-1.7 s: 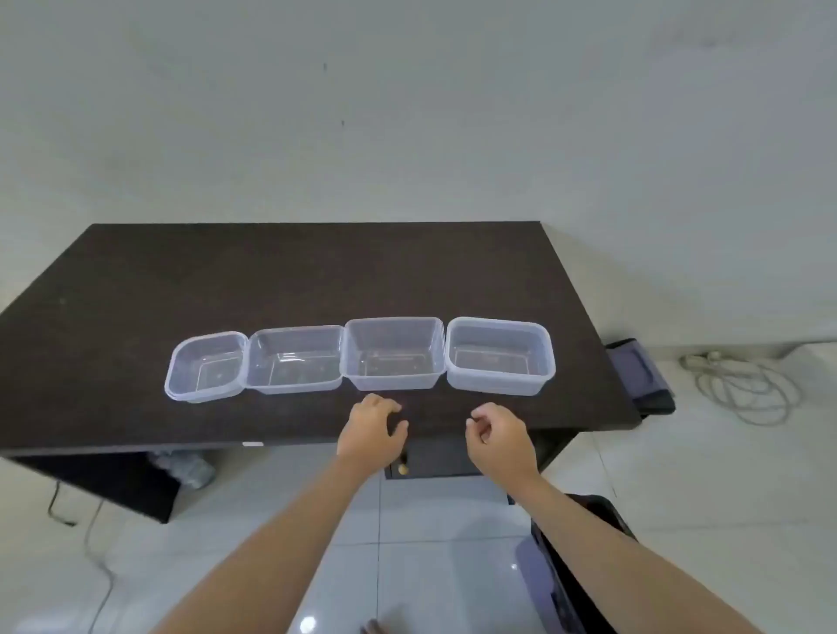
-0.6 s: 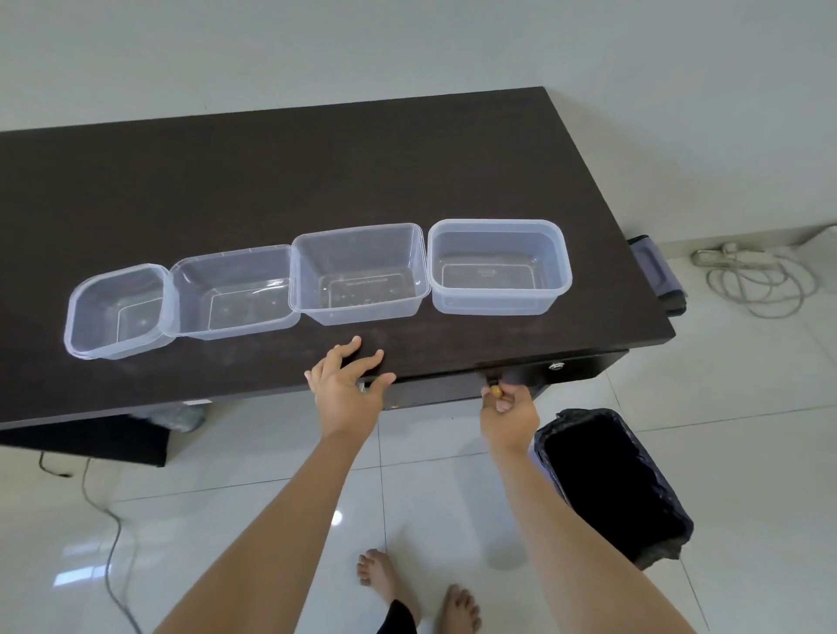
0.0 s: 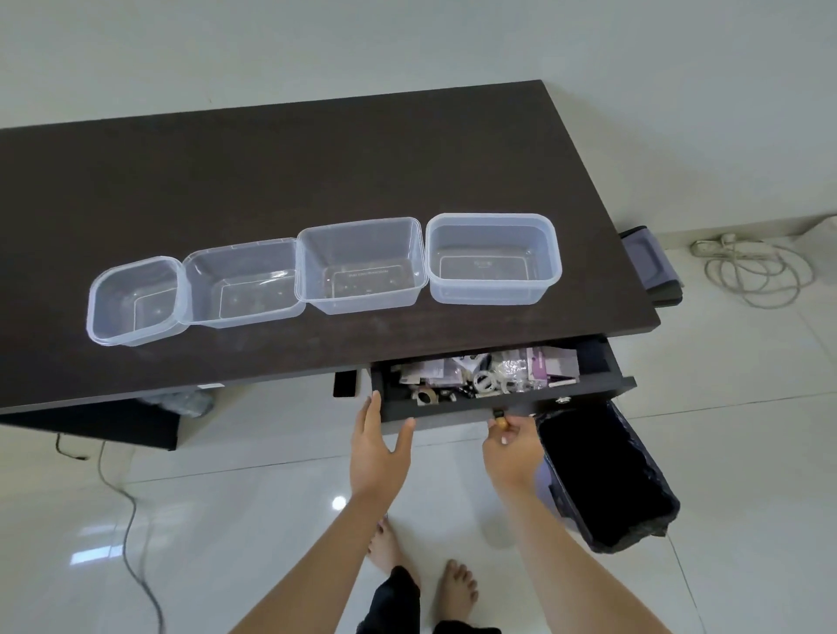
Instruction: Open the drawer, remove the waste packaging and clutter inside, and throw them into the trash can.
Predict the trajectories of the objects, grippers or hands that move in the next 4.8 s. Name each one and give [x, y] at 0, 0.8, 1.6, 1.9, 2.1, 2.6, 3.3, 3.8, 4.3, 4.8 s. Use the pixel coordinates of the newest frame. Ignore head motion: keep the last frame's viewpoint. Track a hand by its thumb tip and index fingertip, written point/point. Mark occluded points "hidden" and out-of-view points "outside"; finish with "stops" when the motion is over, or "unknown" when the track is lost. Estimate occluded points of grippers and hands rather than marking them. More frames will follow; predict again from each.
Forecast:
black desk drawer: [494, 379] [508, 435] [499, 448] stops
bundle of waste packaging: [477, 369] [477, 369] [477, 369] [477, 369] [500, 442] [503, 450] [588, 419] [734, 432] [698, 455] [634, 473]
left hand: [412, 418]/[376, 388] [426, 530]/[384, 495] [468, 523]/[428, 470] [496, 508]/[458, 411] [491, 506]/[487, 407] [456, 438]/[475, 426] [521, 420]/[535, 399] [674, 418]/[684, 392] [658, 418]/[663, 405] [611, 470]/[595, 456]
right hand: [496, 423]/[501, 420] [520, 530]/[526, 531] [556, 520]/[580, 511] [505, 480]/[545, 401] [515, 489]/[512, 395] [532, 440]/[526, 427] [637, 403]/[634, 396] [779, 423]/[785, 415] [722, 457]/[718, 450] [643, 471]/[633, 458]

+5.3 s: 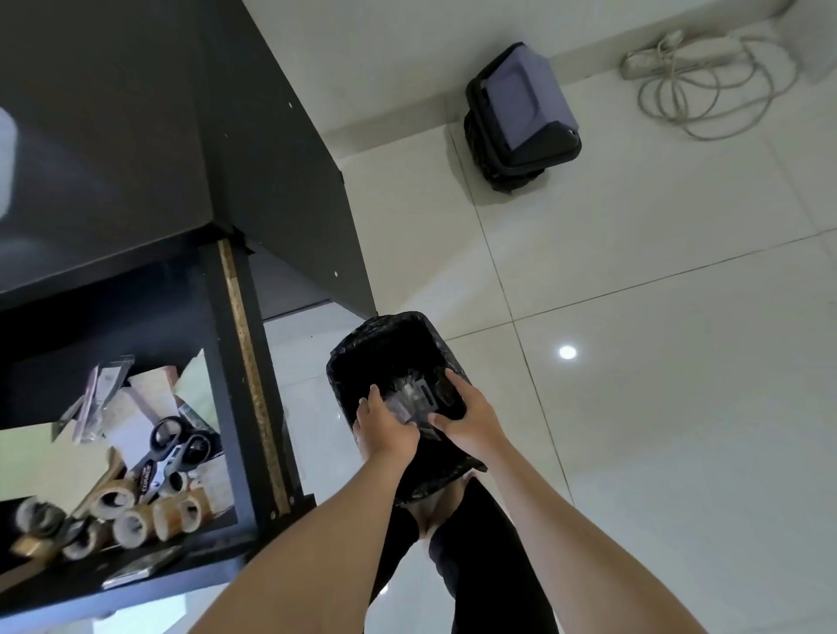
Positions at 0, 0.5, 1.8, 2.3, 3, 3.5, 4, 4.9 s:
small clear and purple wrapper: [99, 399] [99, 399] [98, 392] [79, 422] [105, 446] [328, 392] [367, 403] hidden
left hand: [410, 421]/[370, 385] [391, 429]/[350, 364] [118, 453]/[132, 388] [44, 446]/[82, 413] [68, 458]/[77, 391] [254, 528]/[219, 445] [278, 513]/[239, 452] [112, 516]/[106, 478]
right hand: [429, 417]/[447, 371] [412, 449]/[426, 387] [122, 532]/[160, 547] [165, 499]/[200, 440] [132, 453]/[121, 447] [377, 415]/[378, 435] [392, 413]/[399, 417] [182, 430]/[175, 417]

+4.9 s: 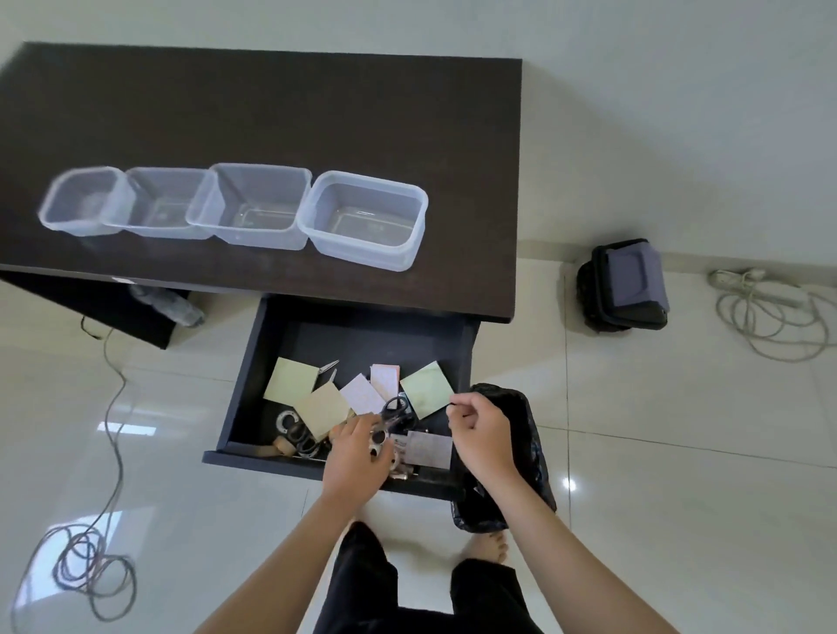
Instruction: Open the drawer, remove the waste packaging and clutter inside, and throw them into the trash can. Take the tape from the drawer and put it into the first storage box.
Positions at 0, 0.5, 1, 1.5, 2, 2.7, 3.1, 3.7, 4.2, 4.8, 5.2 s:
orange tape rolls: [285, 438] [283, 425] [287, 427] [291, 429] [295, 431] [209, 377] [43, 317] outside [87, 200] [84, 210] [84, 210]
orange tape rolls: [347, 441] [348, 439] [350, 444] [344, 441] [343, 433] [259, 365] [107, 305] [37, 192] [108, 202] [96, 193] [96, 193]
left hand: [389, 438]/[381, 416] [290, 429]/[293, 411] [288, 432]/[301, 413] [292, 456]/[301, 423] [287, 452]/[294, 426] [207, 396]/[194, 374] [34, 330]/[10, 313] outside [45, 195]/[61, 175] [26, 272]/[35, 249] [116, 360]/[130, 339]
right hand: [454, 409]/[449, 400] [349, 443]/[343, 429] [364, 449]/[350, 438] [357, 447]/[341, 439] [346, 430]/[339, 425] [257, 370]/[243, 361] [88, 305]/[75, 303] [1, 182]/outside [84, 188]/[83, 179] [49, 254]/[48, 246] [159, 356]/[152, 348]

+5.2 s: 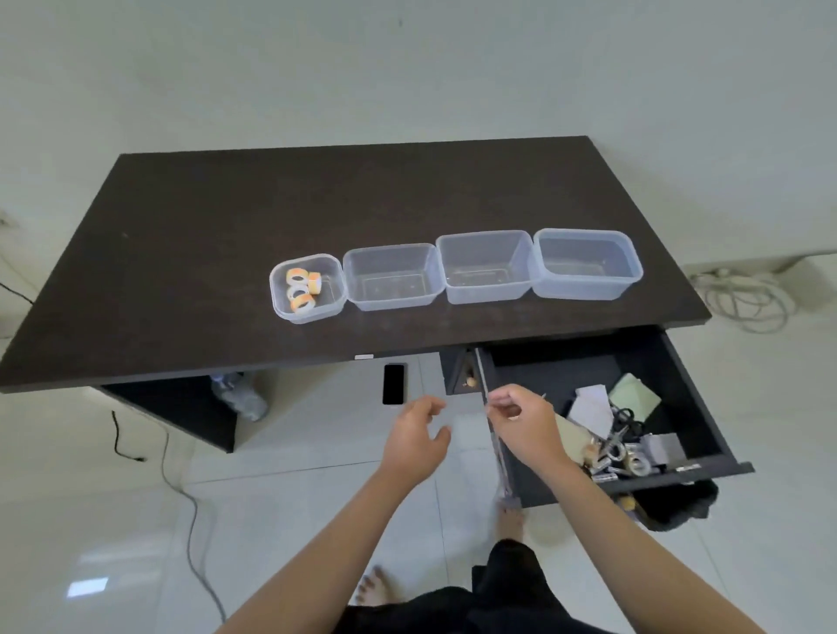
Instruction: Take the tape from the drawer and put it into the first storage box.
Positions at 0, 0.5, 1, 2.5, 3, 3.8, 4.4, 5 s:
orange tape roll: hidden [601, 443] [592, 449] [575, 473] [570, 476] [580, 455] [537, 411] [340, 342]
pair of orange tape rolls: [628, 457] [628, 457] [630, 455] [619, 459] [619, 461] [620, 454] [567, 407] [376, 327]
left hand: [447, 424]/[443, 403] [594, 449]/[588, 436] [597, 457]/[592, 452] [576, 472]/[578, 461] [570, 466]/[567, 457] [579, 448]/[580, 448] [537, 401]/[536, 386] [328, 341]/[335, 338]
right hand: [491, 410]/[486, 403] [630, 426]/[623, 421] [649, 459]/[618, 446] [630, 453]/[614, 450] [630, 459]/[617, 452] [631, 455]/[622, 447] [580, 410]/[575, 401] [381, 335]/[378, 323]

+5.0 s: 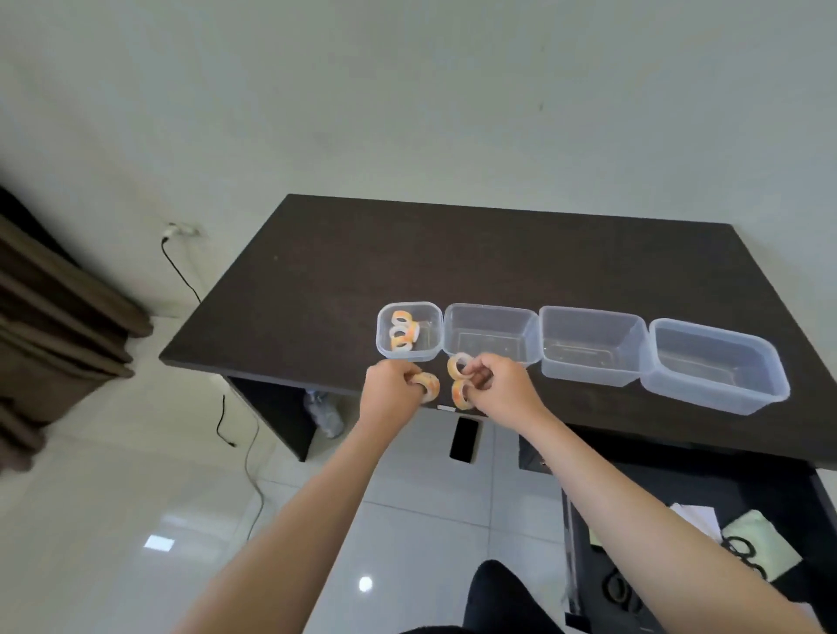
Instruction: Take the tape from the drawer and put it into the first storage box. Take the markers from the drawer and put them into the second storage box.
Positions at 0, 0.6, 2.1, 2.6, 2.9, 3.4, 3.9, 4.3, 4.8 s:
orange tape roll: [424, 387] [401, 334] [420, 336] stops
pair of orange tape rolls: [460, 380] [420, 327] [418, 316] stops
handful of battery-like markers: [679, 601] [679, 601] [679, 601] [679, 601] [679, 601] [679, 601] [703, 604] [700, 618] [707, 627]
black-handled scissors: [740, 556] [740, 556] [740, 556] [733, 551] [726, 555] [723, 553] [740, 534] stops
left hand: [414, 384]/[420, 382] [388, 322]/[395, 321] [635, 547]/[626, 522] [668, 578]/[647, 545] [641, 581]/[611, 540] [648, 573]/[629, 549] [713, 614]/[684, 567] outside/[702, 622] outside/[708, 621]
right hand: [464, 389]/[464, 378] [427, 322]/[418, 314] [665, 544]/[657, 521] [748, 579]/[722, 554] [743, 581]/[720, 552] [740, 581]/[726, 558] [735, 619]/[714, 556] outside/[714, 591] outside/[724, 627]

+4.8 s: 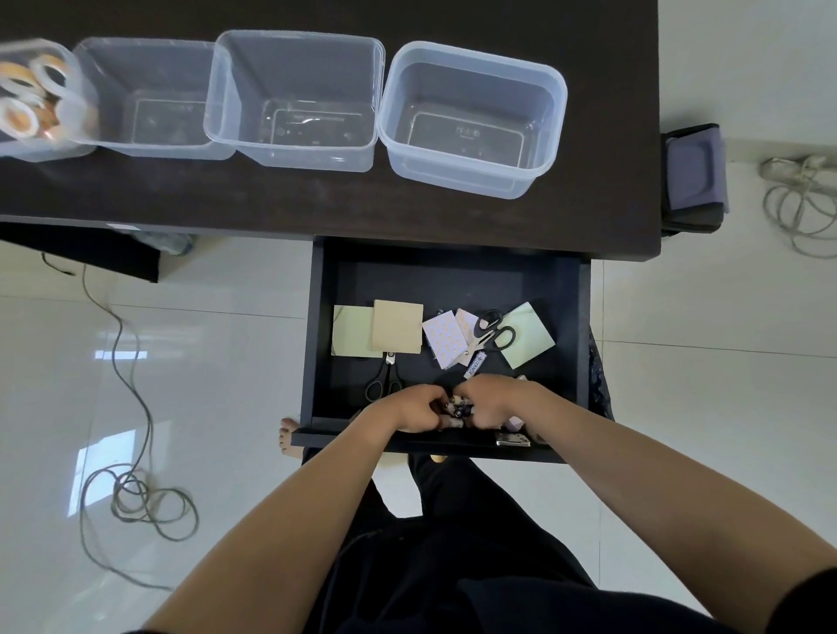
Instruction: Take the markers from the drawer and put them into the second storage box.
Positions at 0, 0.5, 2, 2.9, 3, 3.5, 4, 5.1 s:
handful of battery-like markers: [456, 408] [449, 374] [178, 115] [164, 119] stops
black-handled scissors: [487, 336] [487, 336] [487, 336] [487, 336] [487, 336] [487, 336] [487, 336] [514, 303]
yellow sticky note pad: [398, 327] [398, 327] [398, 327] [398, 327] [398, 327] [398, 327] [398, 327] [389, 296]
lavender sticky note pad: [445, 339] [445, 339] [445, 339] [445, 339] [445, 339] [445, 339] [445, 339] [462, 320]
left hand: [451, 421]/[448, 408] [435, 384]/[437, 377] [116, 106]/[136, 72] [315, 306]/[325, 280] [354, 341]/[363, 319] [425, 411]/[423, 395] [417, 377]/[426, 365] [387, 334]/[371, 295]
right hand: [473, 420]/[462, 410] [479, 378]/[466, 369] [156, 111]/[159, 81] [350, 310]/[344, 299] [404, 347]/[395, 337] [503, 397]/[504, 393] [508, 396]/[507, 389] [469, 352]/[464, 304]

